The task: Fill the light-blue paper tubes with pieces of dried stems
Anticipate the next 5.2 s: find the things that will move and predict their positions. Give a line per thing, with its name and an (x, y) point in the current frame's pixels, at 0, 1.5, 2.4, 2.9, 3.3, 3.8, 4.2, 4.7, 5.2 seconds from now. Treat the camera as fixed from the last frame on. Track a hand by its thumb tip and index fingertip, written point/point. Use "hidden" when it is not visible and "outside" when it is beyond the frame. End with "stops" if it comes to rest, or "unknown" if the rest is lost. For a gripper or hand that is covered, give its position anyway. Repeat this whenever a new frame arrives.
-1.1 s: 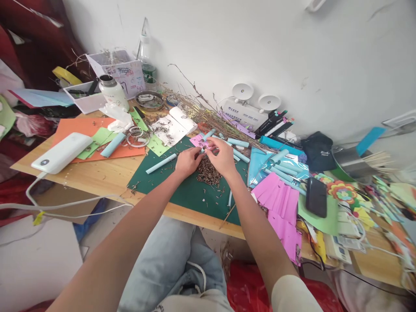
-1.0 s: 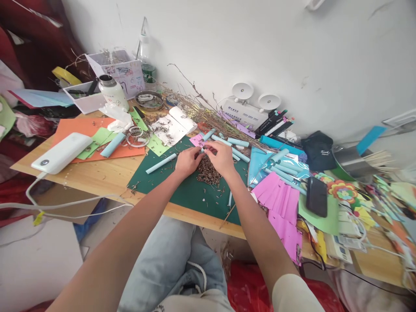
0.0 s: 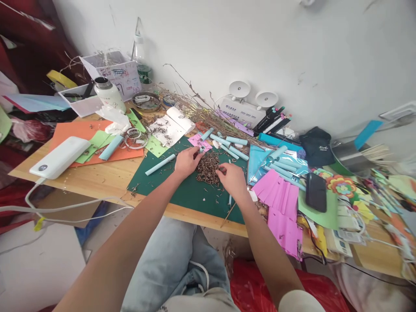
thin bent pale-blue paper rod: (230, 198) (230, 198) (230, 198) (230, 198) (230, 198) (230, 198) (230, 198) (233, 176) (227, 127)
right hand: (218, 170)/(218, 169) (218, 166)/(219, 164) (221, 162)/(219, 159) (219, 163)/(217, 158) (218, 154)/(216, 156) (206, 147)/(201, 144) (212, 147)/(205, 146) (235, 175)/(235, 181) (219, 132)/(219, 131)

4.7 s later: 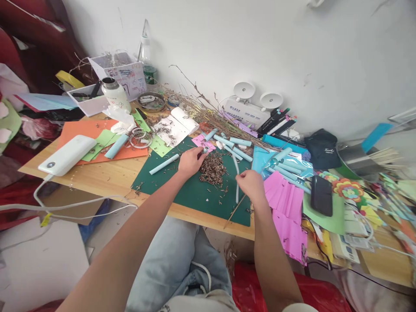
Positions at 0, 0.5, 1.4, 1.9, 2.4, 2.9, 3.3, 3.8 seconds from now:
thin bent pale-blue paper rod: (237, 177) (235, 127) (224, 124) (210, 129) (217, 124) (213, 124) (212, 127) (218, 129)
right hand: (238, 176)/(238, 182) (224, 133)/(224, 132) (212, 138)/(211, 140) (208, 143)/(207, 145) stops

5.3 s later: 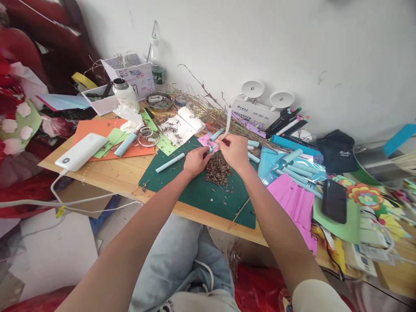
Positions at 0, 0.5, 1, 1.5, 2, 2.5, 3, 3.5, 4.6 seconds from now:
thin bent pale-blue paper rod: (228, 125) (220, 125) (228, 124) (256, 130) (237, 182) (238, 192) stops
right hand: (216, 141)/(214, 144) (215, 140)/(214, 144) (214, 141)/(213, 144) (237, 142)/(235, 144) (235, 177)/(236, 179) (232, 162)/(229, 161) (229, 162)/(228, 162) (232, 161)/(227, 160) (229, 162)/(224, 158)

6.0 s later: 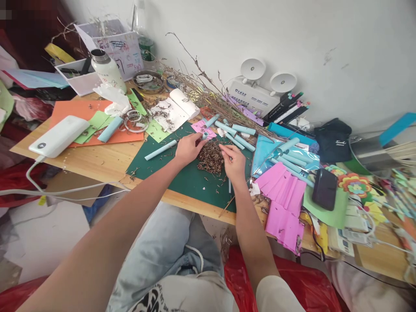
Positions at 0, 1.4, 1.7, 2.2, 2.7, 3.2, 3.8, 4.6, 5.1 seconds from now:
right hand: (224, 151)/(218, 145) (220, 152)/(218, 151) (210, 159)/(210, 153) (218, 156)/(218, 156) (215, 155)/(220, 152) (217, 155)/(218, 157) (226, 151)/(220, 148) (220, 153)/(217, 153) (221, 153)/(218, 152)

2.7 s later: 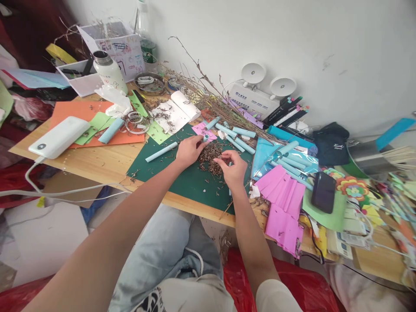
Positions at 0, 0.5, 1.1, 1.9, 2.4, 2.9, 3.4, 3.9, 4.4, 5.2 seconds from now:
right hand: (216, 157)/(221, 154) (218, 157)/(218, 159) (227, 153)/(220, 150) (221, 155)/(218, 155) (222, 155)/(219, 154) (223, 156)/(217, 153) (221, 155)/(219, 156) (219, 155)/(217, 157) (218, 155)/(219, 157) (227, 153)/(224, 155)

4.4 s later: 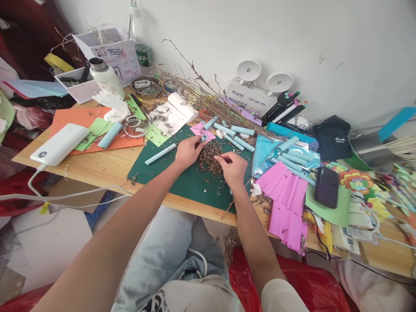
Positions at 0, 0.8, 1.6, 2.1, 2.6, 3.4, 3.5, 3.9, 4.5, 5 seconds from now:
right hand: (217, 155)/(218, 157) (226, 153)/(223, 154) (224, 152)/(223, 156) (226, 150)/(224, 154) (219, 141)/(215, 143) (222, 141)/(220, 144) (221, 152)/(221, 155) (225, 155)/(221, 156) (222, 157)/(220, 159) (222, 153)/(220, 155)

